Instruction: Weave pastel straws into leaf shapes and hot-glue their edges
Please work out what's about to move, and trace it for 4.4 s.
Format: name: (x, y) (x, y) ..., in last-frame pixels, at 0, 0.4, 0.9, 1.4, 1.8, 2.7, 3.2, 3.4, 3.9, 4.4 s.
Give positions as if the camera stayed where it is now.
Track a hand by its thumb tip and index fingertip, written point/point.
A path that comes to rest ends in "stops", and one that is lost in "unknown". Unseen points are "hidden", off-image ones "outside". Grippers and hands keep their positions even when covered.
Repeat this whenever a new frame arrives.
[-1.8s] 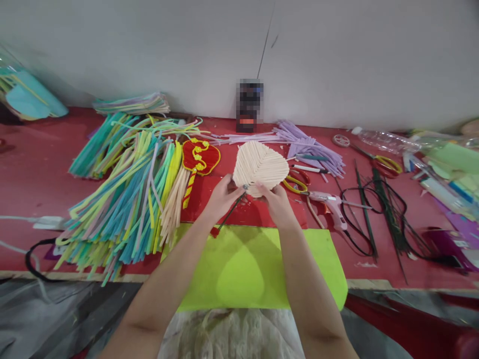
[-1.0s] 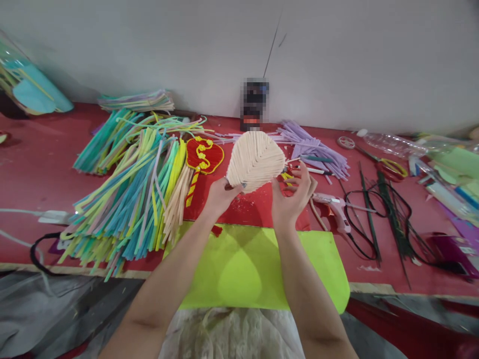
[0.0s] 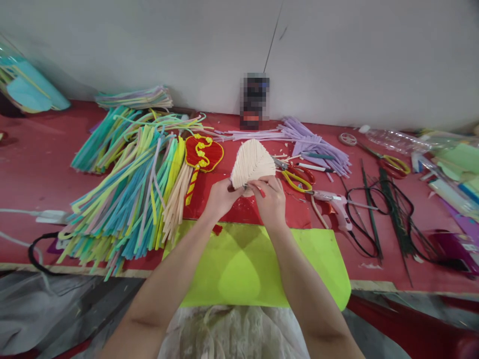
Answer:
woven leaf fan, cream on one side and lilac on the other: (252, 165) (253, 167) (254, 167) (253, 167) (253, 166) (260, 160) (256, 164) (256, 168) (227, 154) (227, 156)
left hand: (243, 189)/(239, 192) (243, 190)/(237, 194) (243, 188)/(235, 194) (242, 188)/(234, 194) (243, 188)/(234, 194) (250, 179)/(247, 177) (254, 189)/(247, 180) (250, 181)/(248, 178) (229, 168)/(226, 163) (234, 170)/(232, 167)
right hand: (251, 185)/(246, 184) (252, 186)/(249, 188) (252, 186)/(248, 187) (252, 186)/(247, 188) (251, 186)/(248, 188) (265, 178)/(263, 180) (265, 176)/(262, 177) (267, 177)/(262, 179) (239, 191)/(236, 196) (238, 193)/(239, 201)

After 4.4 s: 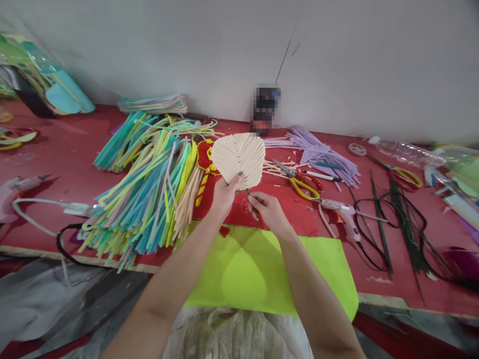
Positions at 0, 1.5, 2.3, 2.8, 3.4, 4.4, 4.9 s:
woven leaf fan, cream on one side and lilac on the other: (239, 161) (232, 164) (232, 166) (237, 164) (237, 164) (261, 171) (282, 163)
left hand: (245, 175)/(242, 171) (244, 176)/(239, 172) (243, 177)/(238, 173) (246, 179)/(241, 173) (246, 179)/(242, 172) (247, 175)/(245, 170) (261, 189)/(263, 195)
right hand: (248, 197)/(248, 205) (253, 195)/(250, 200) (250, 196)/(247, 204) (253, 198)/(251, 204) (249, 196)/(246, 205) (275, 181)/(270, 181) (292, 178)/(288, 175)

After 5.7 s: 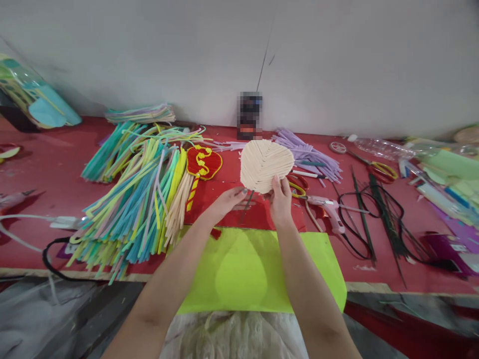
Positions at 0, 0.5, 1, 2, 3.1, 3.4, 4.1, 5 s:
woven leaf fan, cream on one side and lilac on the other: (265, 166) (245, 174) (251, 176) (279, 167) (247, 176) stops
left hand: (249, 192)/(250, 193) (236, 182)/(233, 175) (240, 186)/(238, 177) (259, 206)/(264, 192) (241, 185)/(238, 181) (245, 188)/(239, 186) (243, 187)/(238, 187) (243, 190)/(235, 197)
right hand: (275, 177)/(272, 176) (252, 187)/(255, 178) (263, 181)/(260, 177) (272, 182)/(261, 176) (258, 184)/(258, 180) (254, 186)/(258, 176) (265, 182)/(270, 175) (259, 189)/(256, 186)

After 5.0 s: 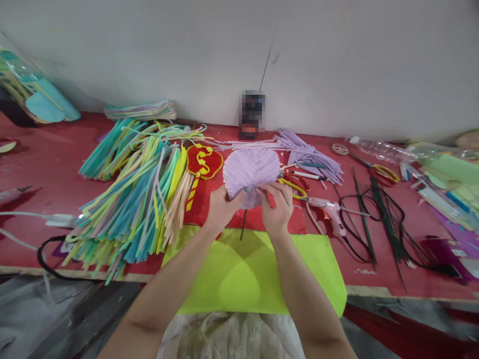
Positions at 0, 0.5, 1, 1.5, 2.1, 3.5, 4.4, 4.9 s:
woven leaf fan, cream on one side and lilac on the other: (251, 175) (252, 175) (253, 175) (253, 175) (233, 168) (254, 183) (257, 192) (254, 196)
left hand: (244, 190)/(236, 198) (246, 192)/(236, 199) (245, 191)/(234, 200) (245, 190)/(235, 199) (228, 177)/(226, 175) (243, 185)/(242, 184) (245, 187)/(244, 182) (250, 194)/(246, 189)
right hand: (261, 190)/(258, 187) (263, 190)/(258, 189) (263, 190)/(259, 190) (263, 190)/(258, 190) (292, 176)/(282, 182) (266, 182)/(264, 182) (275, 181)/(271, 178) (270, 183)/(265, 180)

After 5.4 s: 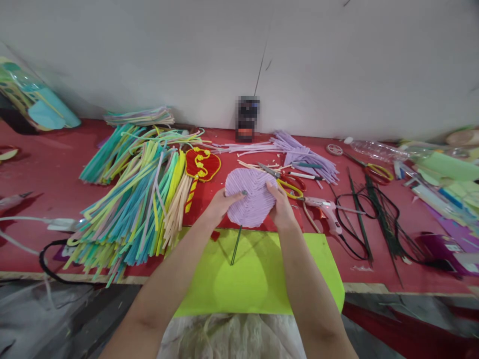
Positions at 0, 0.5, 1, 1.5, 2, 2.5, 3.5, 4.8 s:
left hand: (248, 194)/(244, 191) (247, 195)/(244, 191) (247, 194)/(242, 190) (245, 193)/(241, 186) (245, 193)/(242, 185) (246, 193)/(243, 184) (242, 189)/(239, 186) (237, 187)/(235, 187)

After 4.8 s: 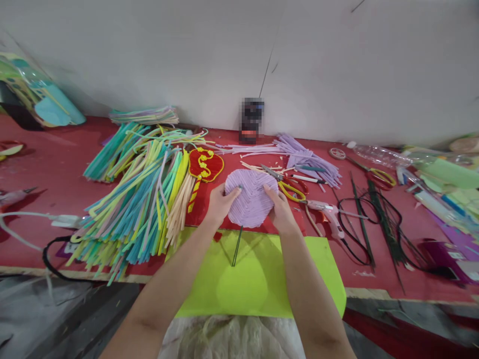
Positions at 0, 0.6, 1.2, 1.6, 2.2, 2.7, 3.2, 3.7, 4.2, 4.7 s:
woven leaf fan, cream on one side and lilac on the other: (251, 197) (250, 182) (251, 182) (251, 184) (251, 185) (252, 186) (250, 187) (245, 180) (232, 168) (226, 165)
left hand: (240, 188)/(238, 188) (238, 183)/(238, 185) (246, 192)/(243, 188) (247, 193)/(245, 189) (251, 196)/(249, 188) (251, 196)/(249, 188) (244, 188)/(242, 184) (237, 184)/(235, 179) (230, 179)/(227, 175) (237, 183)/(233, 179)
right hand: (265, 186)/(260, 185) (265, 186)/(261, 186) (265, 186)/(261, 186) (265, 187)/(261, 184) (264, 187)/(261, 185) (264, 186)/(262, 185) (265, 186)/(263, 185) (264, 185)/(259, 193) (244, 197)/(242, 206) (240, 200)/(238, 204)

